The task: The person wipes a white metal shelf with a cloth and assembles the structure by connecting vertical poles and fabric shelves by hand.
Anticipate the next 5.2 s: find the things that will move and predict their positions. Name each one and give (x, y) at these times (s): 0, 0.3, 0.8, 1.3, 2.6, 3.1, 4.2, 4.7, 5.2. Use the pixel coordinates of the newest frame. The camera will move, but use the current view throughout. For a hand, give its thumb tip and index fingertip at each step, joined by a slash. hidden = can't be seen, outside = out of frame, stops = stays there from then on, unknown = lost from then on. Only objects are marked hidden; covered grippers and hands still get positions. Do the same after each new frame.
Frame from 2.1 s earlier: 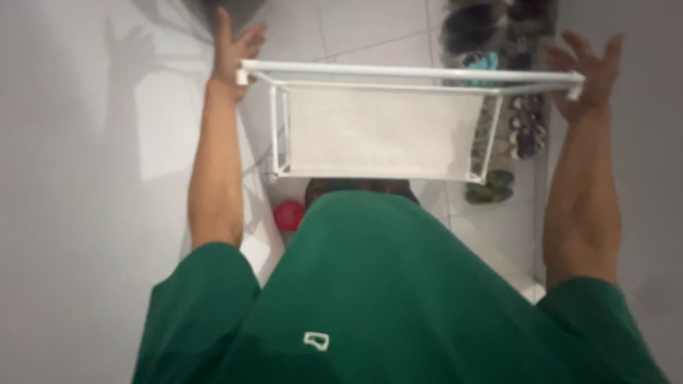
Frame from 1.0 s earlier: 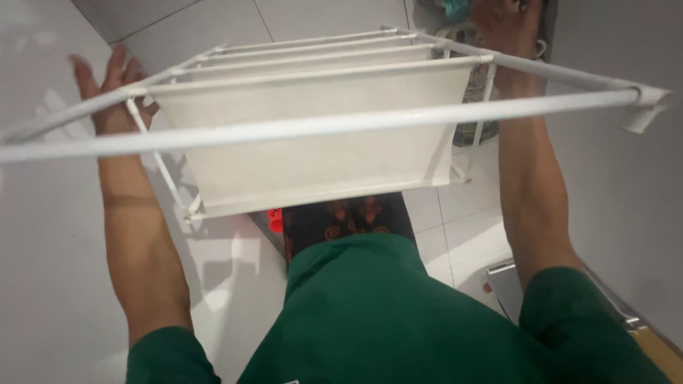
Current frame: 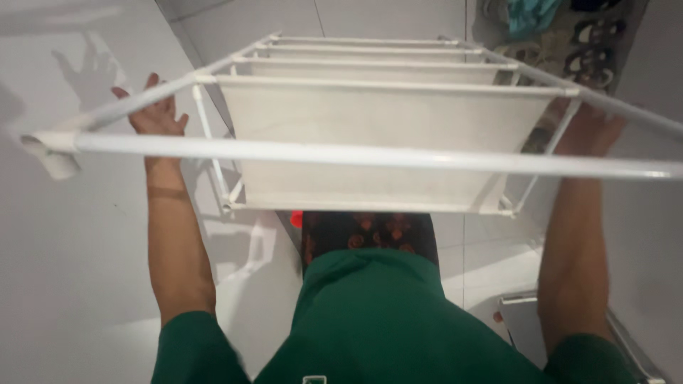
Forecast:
white metal rack with fabric shelves: (374, 123) (369, 105) (352, 62) (321, 67) (342, 42) (330, 49) (353, 42) (359, 41) (354, 4)
left hand: (117, 98)/(158, 80) (147, 67)/(179, 52) (186, 113)/(173, 87) (157, 97)/(157, 93) (181, 54)/(184, 34) (166, 39)/(182, 28) (183, 31)/(194, 40) (180, 16)/(193, 23) outside
right hand: (640, 111)/(595, 97) outside outside outside outside outside outside outside outside

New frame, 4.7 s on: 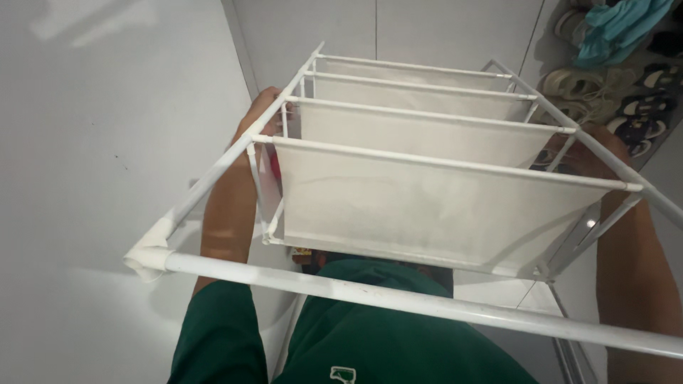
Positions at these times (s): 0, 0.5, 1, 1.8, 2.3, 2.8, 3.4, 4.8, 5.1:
white metal rack with fabric shelves: (418, 176) (428, 154) (426, 144) (426, 148) (427, 141) (425, 143) (368, 141) (373, 153) (366, 122)
left hand: (282, 90)/(289, 97) (268, 74)/(283, 79) (260, 65)/(278, 62) (291, 98)/(307, 92) (284, 101)/(297, 107) (285, 113)/(295, 116) (231, 110)/(246, 112) (225, 87)/(241, 87) (230, 73)/(240, 76)
right hand: (584, 131)/(567, 128) (604, 180)/(591, 165) (570, 257)/(569, 233) (543, 246)/(548, 224) (543, 236)/(559, 213) (550, 241)/(564, 213) (501, 216)/(511, 185) (515, 156)/(511, 141) (493, 128)/(488, 120)

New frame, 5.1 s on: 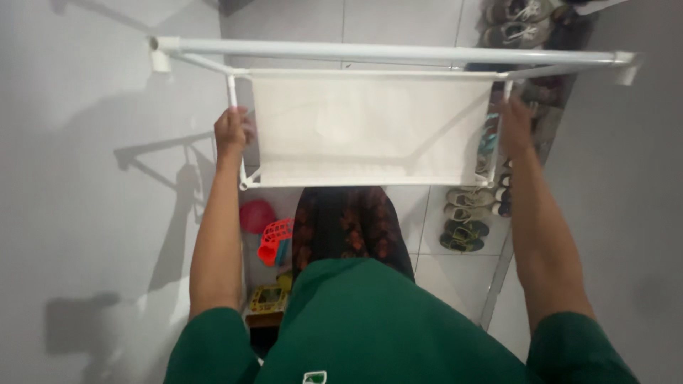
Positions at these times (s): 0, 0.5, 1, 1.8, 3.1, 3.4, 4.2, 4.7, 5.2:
white metal rack with fabric shelves: (370, 126) (367, 110) (358, 110) (334, 129) (345, 166) (347, 155) (298, 152) (67, 124) (67, 124)
left hand: (231, 108)/(241, 109) (233, 127)/(243, 142) (226, 124)/(238, 139) (211, 160)/(212, 166) (309, 250)/(305, 246) (315, 247)/(310, 243) (310, 229)/(303, 232) (253, 138)/(248, 135) (303, 44)/(307, 38)
right hand: (498, 103)/(492, 97) (497, 131)/(486, 142) (491, 120)/(484, 130) (461, 93)/(470, 55) (414, 32)/(403, 16) (410, 29)/(404, 15) (385, 21)/(382, 3) outside (610, 49)/(573, 35)

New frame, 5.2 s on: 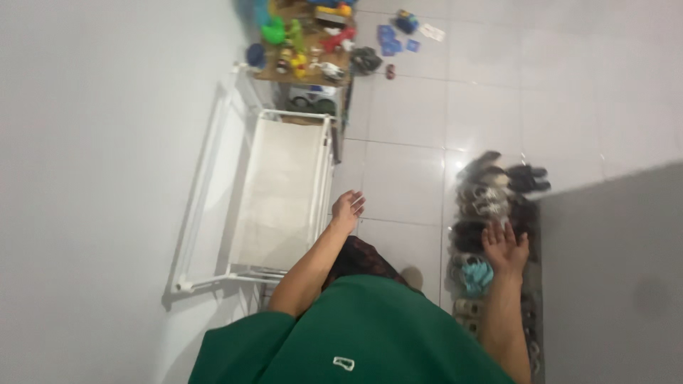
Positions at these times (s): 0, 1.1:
left hand: (350, 192)/(353, 189) (634, 380)/outside
right hand: (526, 226)/(505, 216) outside

